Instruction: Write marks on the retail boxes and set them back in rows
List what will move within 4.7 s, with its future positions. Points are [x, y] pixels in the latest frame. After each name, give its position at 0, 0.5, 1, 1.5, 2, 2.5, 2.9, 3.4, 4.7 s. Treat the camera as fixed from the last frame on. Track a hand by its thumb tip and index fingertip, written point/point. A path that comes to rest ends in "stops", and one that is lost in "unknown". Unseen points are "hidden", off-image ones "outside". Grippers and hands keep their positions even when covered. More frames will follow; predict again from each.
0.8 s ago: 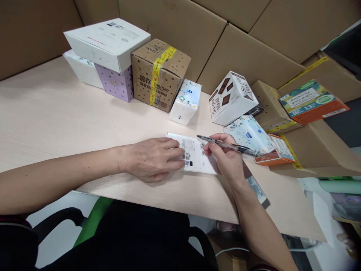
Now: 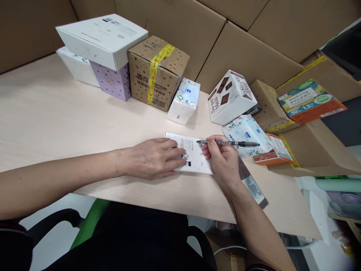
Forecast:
slim flat white box with printed label: [195, 154] [194, 153] [186, 142] [182, 136] [178, 132] stops
black pen: [228, 143] [241, 142] [219, 140] [217, 144] stops
smartphone in a clear case: [252, 186] [252, 186] [252, 186] [252, 186] [242, 181] hidden [168, 169] [168, 169] [181, 179]
left hand: [176, 171]/[184, 162] [175, 169]/[183, 161] [164, 156]/[171, 149] [164, 148]/[168, 143] [164, 146]/[166, 140] [167, 147]/[168, 142] [169, 150]/[165, 146] [169, 150]/[164, 146] [168, 149]/[170, 142]
right hand: [208, 138]/[207, 141] [223, 133]/[220, 137] [215, 145]/[220, 140] [241, 158]/[246, 153] [235, 184]/[247, 167] [223, 144]/[188, 145] [200, 132]/[170, 136] [201, 134]/[172, 138] [210, 139]/[184, 141]

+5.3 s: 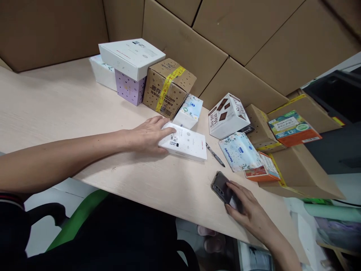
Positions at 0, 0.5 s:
slim flat white box with printed label: [184, 142] [193, 159]
left hand: [166, 151]/[174, 132] [174, 157]/[182, 137]
right hand: [228, 203]/[226, 184] [215, 180]/[216, 163]

